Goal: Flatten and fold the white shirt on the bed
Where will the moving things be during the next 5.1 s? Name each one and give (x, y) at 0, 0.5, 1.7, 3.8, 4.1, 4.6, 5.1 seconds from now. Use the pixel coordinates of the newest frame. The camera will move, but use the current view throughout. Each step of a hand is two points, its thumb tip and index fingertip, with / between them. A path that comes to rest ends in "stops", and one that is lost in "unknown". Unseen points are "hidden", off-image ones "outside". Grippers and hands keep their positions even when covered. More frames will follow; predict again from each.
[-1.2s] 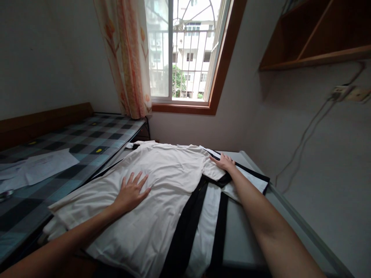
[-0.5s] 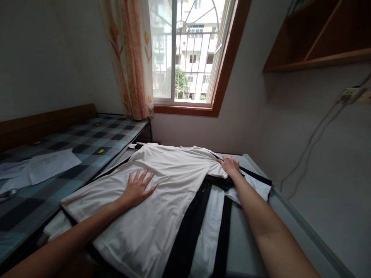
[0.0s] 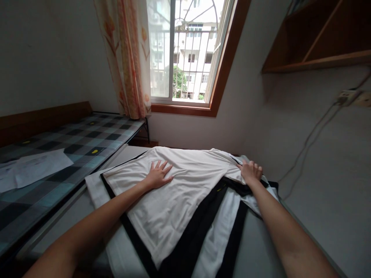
stack of white and black T-shirts: (177, 189) (177, 187) (173, 174) (170, 183) (169, 184) (172, 179) (171, 181)
left hand: (172, 179)/(172, 167) (183, 247)/(180, 201) (147, 179)/(151, 177) unknown
right hand: (239, 164)/(243, 164) (240, 168)/(245, 164) (227, 176)/(229, 173) (235, 213)/(238, 211) (208, 177)/(210, 169) (212, 176)/(213, 169) (216, 176)/(221, 170)

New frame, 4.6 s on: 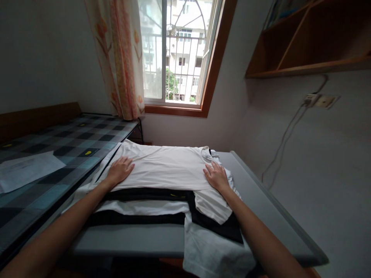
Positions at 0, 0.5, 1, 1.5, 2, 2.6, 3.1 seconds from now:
stack of white and black T-shirts: (168, 176) (168, 177) (169, 176) (169, 181) (168, 186) stops
left hand: (134, 165)/(133, 160) (130, 168)/(129, 160) (132, 169)/(131, 160) (128, 177)/(127, 167) (129, 180)/(127, 170) (152, 165)/(149, 157) (151, 164)/(149, 158)
right hand: (205, 170)/(206, 165) (209, 170)/(213, 165) (211, 168)/(213, 162) (216, 177)/(219, 170) (216, 181)/(219, 172) (192, 169)/(195, 162) (199, 170)/(200, 163)

